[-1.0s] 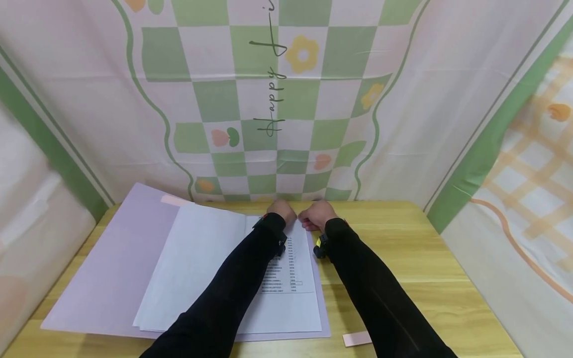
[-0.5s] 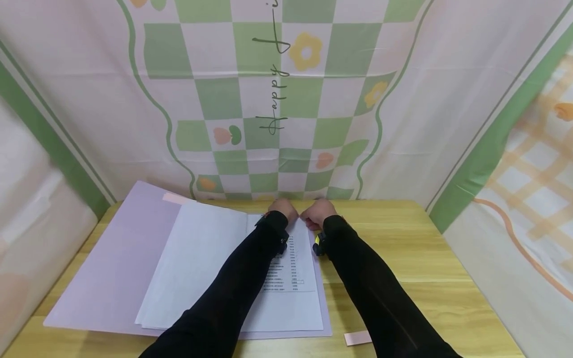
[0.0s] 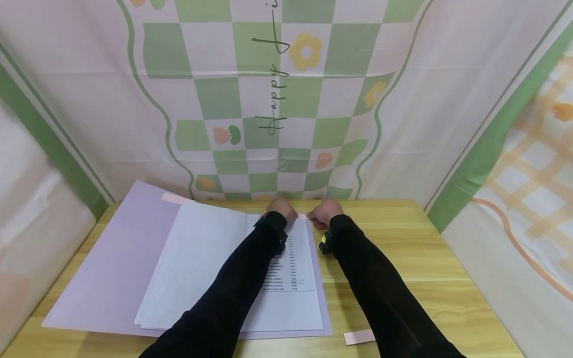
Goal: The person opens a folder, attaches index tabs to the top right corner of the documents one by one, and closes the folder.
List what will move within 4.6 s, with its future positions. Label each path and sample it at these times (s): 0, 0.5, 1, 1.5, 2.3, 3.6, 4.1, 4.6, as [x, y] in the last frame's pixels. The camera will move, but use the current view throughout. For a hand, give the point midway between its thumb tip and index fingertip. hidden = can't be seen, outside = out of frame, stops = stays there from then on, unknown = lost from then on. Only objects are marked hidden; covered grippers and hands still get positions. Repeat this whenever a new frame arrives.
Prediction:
left hand: [301, 217] [300, 216] [301, 216] [302, 217] [301, 238] [279, 312] [239, 313] [76, 281]
right hand: [319, 219] [317, 219] [331, 219] [345, 222] [357, 233] [342, 301] [312, 315] [241, 320]

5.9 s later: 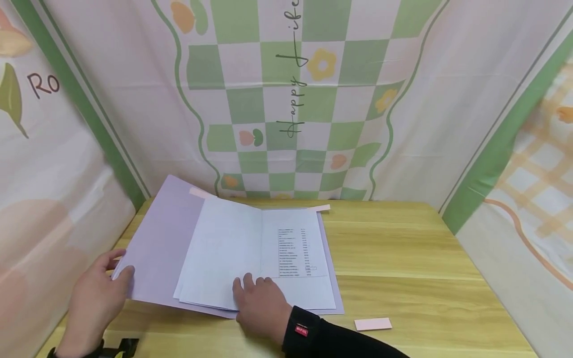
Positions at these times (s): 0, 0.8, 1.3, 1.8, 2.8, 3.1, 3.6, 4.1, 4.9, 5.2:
white printed documents: [257, 257] [258, 254] [268, 254] [281, 256] [287, 257] stops
right hand: [244, 301] [222, 288] [239, 280] [266, 281] [310, 308] [311, 313] [275, 283] [258, 273] [285, 264] [292, 262]

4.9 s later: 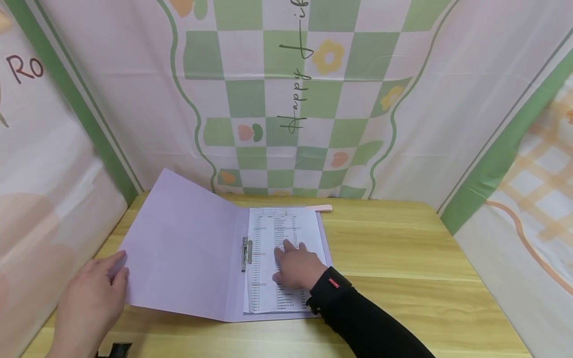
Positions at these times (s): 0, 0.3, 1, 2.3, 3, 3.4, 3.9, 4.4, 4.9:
purple folder: [229, 256] [229, 256] [236, 254] [279, 253] [285, 253] [288, 257] [287, 259] stops
left hand: [129, 263] [129, 264] [164, 247] [257, 289] [274, 295] [280, 300] [281, 304] [280, 306] [273, 293]
right hand: [284, 266] [291, 262] [315, 264] [332, 253] [338, 252] [341, 252] [344, 253] [301, 260] [297, 273]

